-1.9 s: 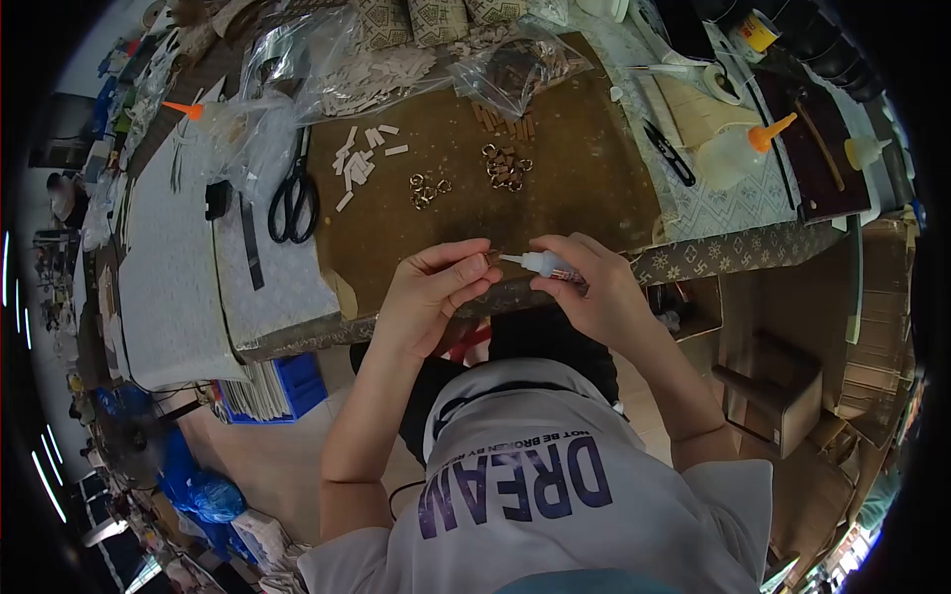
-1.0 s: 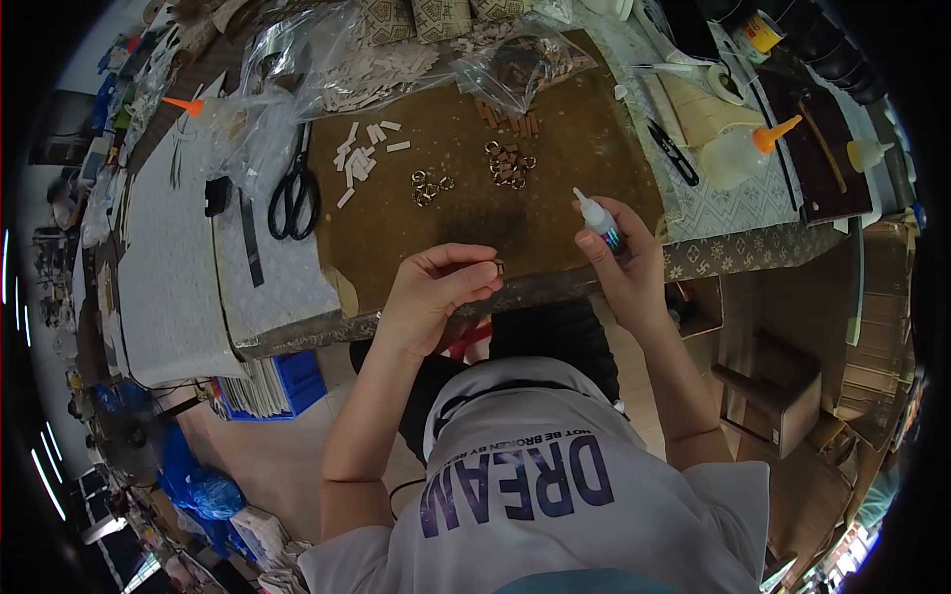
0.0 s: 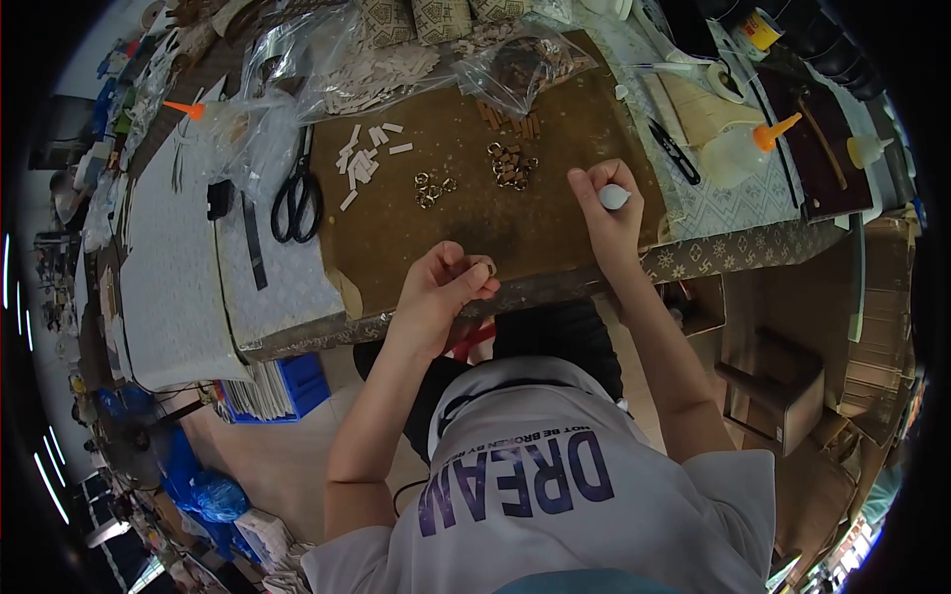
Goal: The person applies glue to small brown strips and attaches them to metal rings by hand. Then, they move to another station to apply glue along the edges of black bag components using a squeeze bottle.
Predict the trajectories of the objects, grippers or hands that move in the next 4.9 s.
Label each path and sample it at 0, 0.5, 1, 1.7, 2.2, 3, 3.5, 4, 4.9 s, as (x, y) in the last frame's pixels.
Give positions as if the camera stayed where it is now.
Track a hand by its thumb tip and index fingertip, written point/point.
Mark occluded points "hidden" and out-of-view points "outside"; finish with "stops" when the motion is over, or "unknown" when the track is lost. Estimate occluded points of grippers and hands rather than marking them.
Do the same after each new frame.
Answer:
small white glue bottle: (614, 198) (619, 201) (621, 201) (573, 272) (581, 251) (616, 219) (570, 226) (597, 221) (591, 230)
metal ring with brown strip: (489, 270) (487, 265) (486, 265) (517, 270) (529, 241) (501, 174) (484, 140) stops
small brown strip: hidden hidden hidden hidden hidden (489, 116) (507, 229) (531, 207) (515, 224)
left hand: (481, 267)/(462, 265) (482, 261)/(451, 271) (481, 265)/(449, 273) (509, 280)/(506, 268) (518, 247)/(519, 233) (490, 123)/(482, 112) (485, 234)/(482, 223) (452, 189)/(450, 177) (485, 232)/(492, 209)
right hand: (576, 171)/(599, 191) (578, 178)/(603, 194) (582, 175)/(601, 186) (530, 275)/(529, 261) (538, 247)/(539, 236) (575, 199)/(573, 193) (525, 229)/(524, 215) (551, 211)/(547, 203) (540, 228)/(535, 217)

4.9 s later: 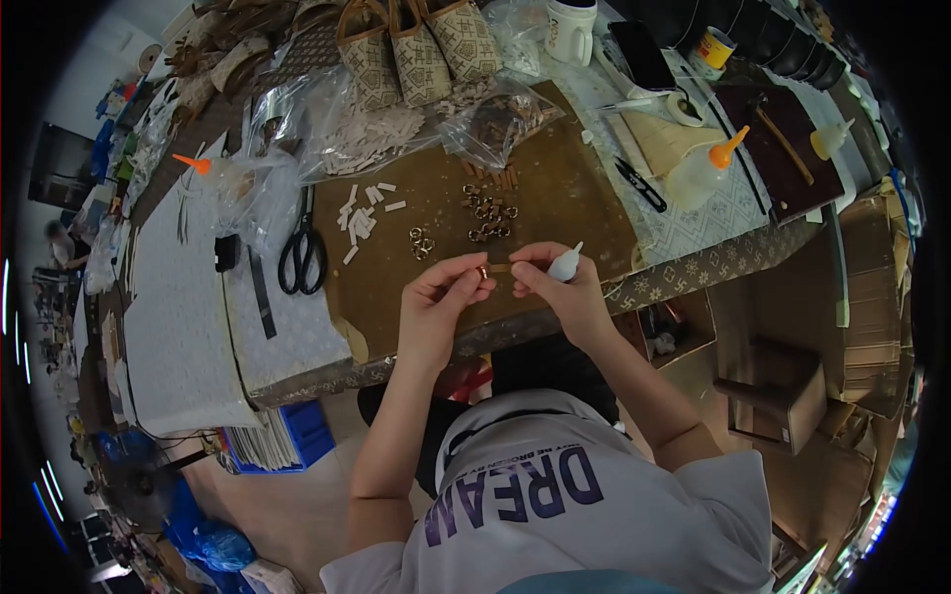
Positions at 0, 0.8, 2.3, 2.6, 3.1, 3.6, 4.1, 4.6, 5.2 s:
small white glue bottle: (565, 266) (544, 294) (552, 272) (532, 292) (526, 294) (524, 295) (576, 255) stops
small brown strip: (499, 267) (492, 298) (474, 301) (477, 298) (477, 297) (478, 296) (480, 304) stops
gold metal ring: (483, 273) (490, 303) (473, 305) (473, 301) (474, 300) (474, 301) (483, 306) stops
left hand: (474, 276)/(479, 256) (485, 305)/(485, 282) (457, 304)/(463, 287) (455, 300)/(464, 285) (457, 299)/(465, 283) (461, 299)/(467, 283) (468, 306)/(471, 290) stops
right hand: (520, 269)/(516, 260) (503, 305)/(505, 297) (537, 296)/(533, 262) (527, 312)/(523, 276) (523, 314)/(520, 278) (523, 316)/(518, 276) (572, 270)/(565, 242) (575, 268)/(565, 240) (574, 260)/(563, 237)

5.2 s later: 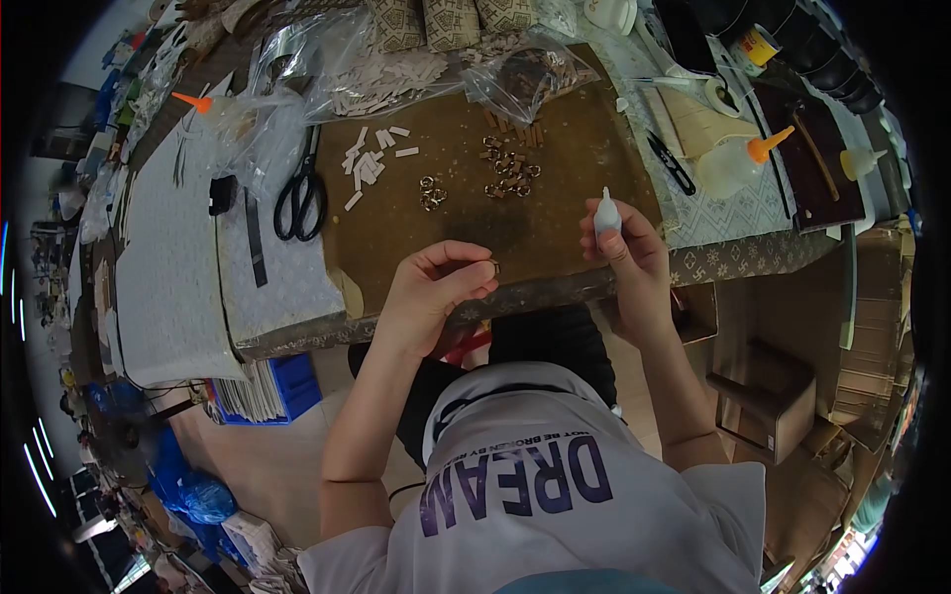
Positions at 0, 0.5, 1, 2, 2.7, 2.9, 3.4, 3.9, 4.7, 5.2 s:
small white glue bottle: (606, 220) (601, 198) (607, 211) (603, 216) (620, 238) (587, 272) (569, 278) (578, 241) (629, 235) (614, 235)
small brown strip: (493, 267) (486, 265) (485, 257) hidden (464, 240) (493, 256) (513, 271) (486, 172) hidden hidden
gold metal ring: (496, 269) (489, 268) (489, 264) hidden (469, 243) (498, 260) (509, 271) (483, 171) hidden hidden
left hand: (482, 269)/(483, 254) (478, 266)/(450, 265) (483, 264)/(449, 268) (482, 270)/(492, 259) (458, 247)/(455, 230) (486, 262)/(486, 245) (498, 275)/(500, 261) (492, 172)/(496, 163) (478, 138)/(475, 129) (479, 129)/(478, 117)
right hand: (605, 230)/(594, 203) (588, 207)/(597, 191) (583, 210)/(600, 200) (579, 213)/(597, 201) (575, 221)/(591, 217) (537, 272)/(539, 246) (521, 281)/(525, 270) (536, 230)/(546, 193) (594, 212)/(590, 230) (572, 210)/(565, 194)

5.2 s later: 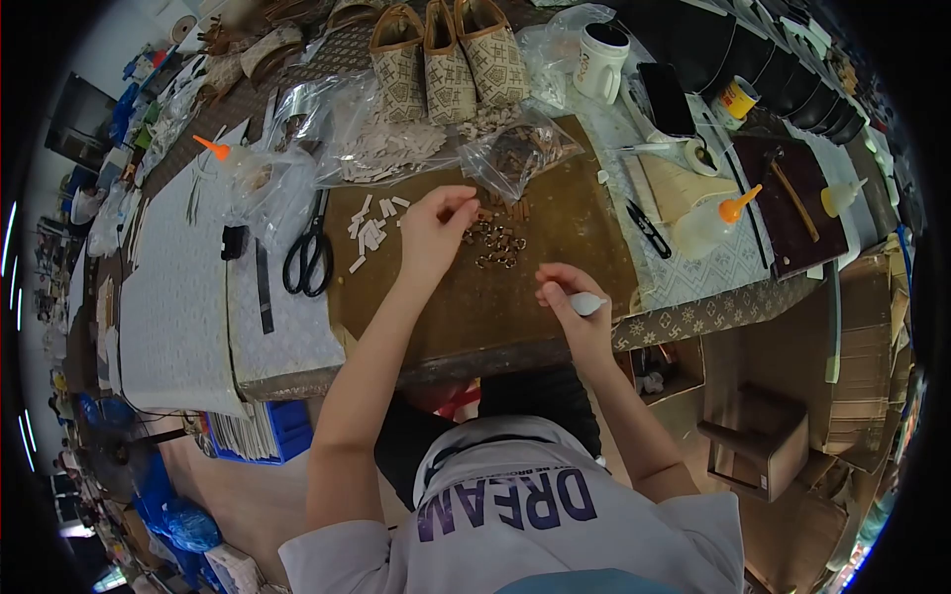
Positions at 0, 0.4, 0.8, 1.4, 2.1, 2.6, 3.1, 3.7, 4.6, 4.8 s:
small white glue bottle: (585, 304) (548, 313) (565, 308) (541, 327) (542, 345) (541, 340) (526, 340) stops
small brown strip: (481, 211) (495, 300) (507, 297) (484, 323) (489, 337) (488, 336) (475, 334) stops
gold metal ring: hidden (418, 250) (434, 244) (473, 327) (486, 343) (486, 343) (472, 339) stops
left hand: (471, 207)/(470, 194) (418, 268)/(416, 259) (429, 247)/(426, 237) (460, 326)/(473, 312) (478, 347)/(481, 327) (475, 344)/(479, 327) (459, 338)/(464, 322) stops
right hand: (548, 284)/(544, 269) (510, 307)/(506, 296) (524, 302)/(520, 295) (498, 329)/(491, 319) (499, 346)/(501, 334) (497, 345)/(504, 331) (517, 361)/(521, 329) (520, 355)/(523, 325) stops

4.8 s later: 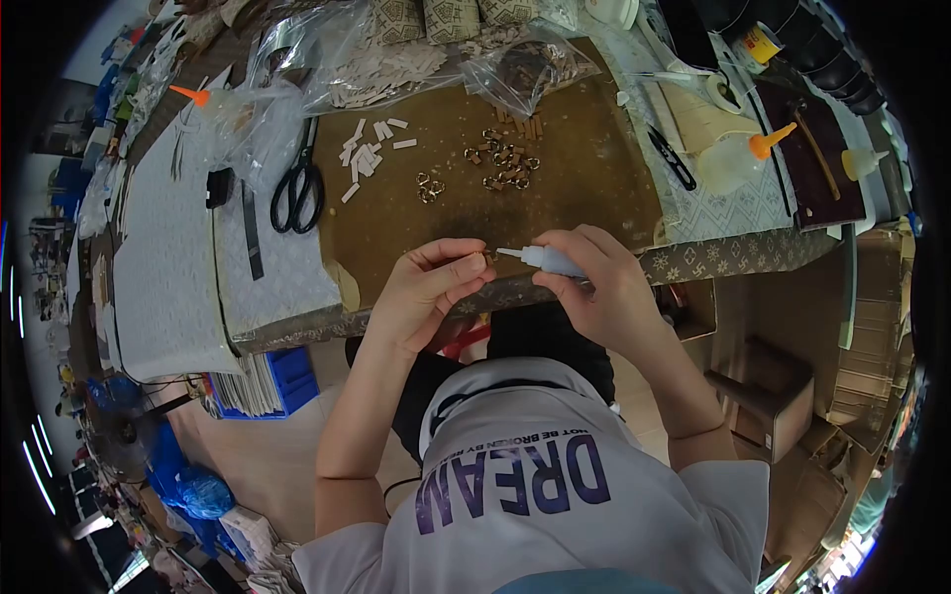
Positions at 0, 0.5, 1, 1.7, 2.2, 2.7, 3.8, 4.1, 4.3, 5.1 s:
small white glue bottle: (548, 260) (611, 228) (608, 222) (609, 234) (573, 259) (549, 269) (574, 284) stops
small brown strip: (489, 255) (491, 262) (492, 265) (485, 267) (475, 261) (491, 261) (517, 280) (520, 280) (520, 280) (516, 274)
gold metal ring: (486, 260) (492, 266) (495, 268) (487, 270) (484, 268) (494, 268) (513, 283) (517, 283) (517, 283) (511, 278)
left hand: (469, 260)/(476, 244) (476, 264)/(480, 249) (480, 270)/(482, 254) (477, 269)/(470, 258) (477, 267)/(449, 268) (492, 266)/(459, 273) (505, 289)/(503, 272) (508, 287)/(505, 273) (508, 289)/(506, 274) (494, 282)/(498, 277)
right hand: (545, 280)/(549, 246) (592, 246)/(599, 215) (599, 241)/(592, 211) (569, 245)/(582, 228) (529, 269)/(527, 252) (512, 278)/(507, 263) (522, 288)/(529, 280) (526, 286)/(533, 279) (526, 285)/(532, 280) (524, 279)/(528, 263)

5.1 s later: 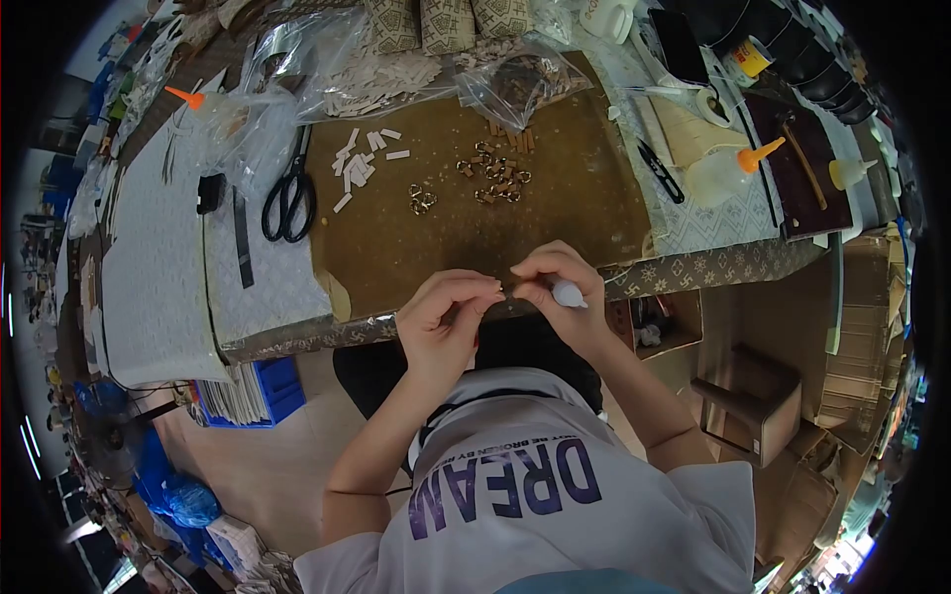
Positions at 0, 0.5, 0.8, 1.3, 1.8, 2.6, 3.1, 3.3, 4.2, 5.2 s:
small white glue bottle: (568, 294) (567, 297) (566, 300) (562, 301) (609, 234) (598, 228) (571, 245) (577, 242) (569, 258) (564, 258)
small brown strip: (508, 287) (511, 288) (515, 290) (519, 291) (469, 169) (463, 177) stops
gold metal ring: (504, 291) (508, 293) (512, 293) (516, 296) (463, 165) (456, 172) stops
small brown strip: hidden hidden hidden hidden hidden (486, 158) (509, 240) (517, 235) (497, 254) (495, 255)
gold metal ring: hidden hidden hidden hidden hidden hidden hidden (423, 191) (481, 258) (490, 263)
left hand: (487, 295)/(491, 289) (493, 297)/(496, 289) (497, 297)/(501, 289) (502, 297)/(505, 291) (459, 175)/(454, 169) (473, 158)/(472, 158) (399, 202)/(395, 189) (415, 188)/(410, 175) (464, 258)/(477, 241) (470, 264)/(484, 245)
right hand: (516, 291)/(520, 276) (517, 293)/(521, 280) (520, 292)/(524, 283) (521, 291)/(526, 285) (572, 210)/(572, 200) (557, 207)/(552, 189) (525, 238)/(525, 237) (535, 235)/(535, 232) (518, 258)/(513, 243) (512, 260)/(508, 248)

